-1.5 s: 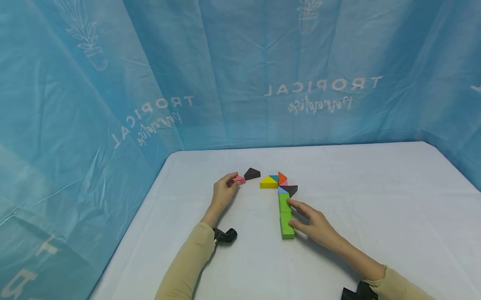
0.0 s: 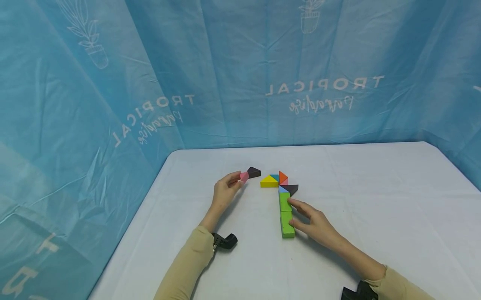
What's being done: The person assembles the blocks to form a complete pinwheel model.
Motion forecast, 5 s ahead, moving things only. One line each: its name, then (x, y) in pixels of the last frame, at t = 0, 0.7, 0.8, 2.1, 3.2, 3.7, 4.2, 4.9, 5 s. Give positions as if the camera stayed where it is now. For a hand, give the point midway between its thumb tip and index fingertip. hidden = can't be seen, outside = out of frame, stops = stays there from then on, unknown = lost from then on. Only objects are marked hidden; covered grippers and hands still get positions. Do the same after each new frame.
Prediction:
small pink triangular block: (244, 177) (269, 177) (271, 177) (272, 186) stops
left hand: (237, 177) (262, 177) (263, 178) (264, 187) (262, 179) (266, 179) (267, 178) (245, 164) (246, 166)

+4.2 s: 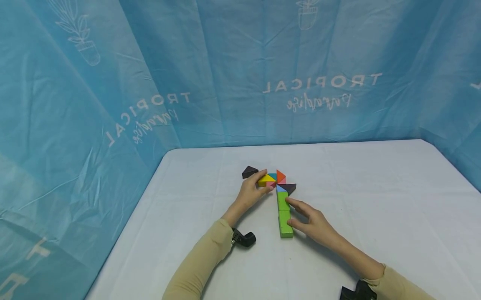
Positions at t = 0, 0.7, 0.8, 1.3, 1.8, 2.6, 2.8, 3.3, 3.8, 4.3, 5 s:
dark brown triangular block: (250, 172) (250, 172) (250, 172) (252, 172) (254, 174) (256, 174) (256, 174) (251, 169) (255, 168) (268, 171) (271, 183)
left hand: (264, 177) (243, 163) (243, 165) (244, 170) (246, 170) (248, 175) (248, 175) (244, 171) (249, 169) (261, 172) (266, 183)

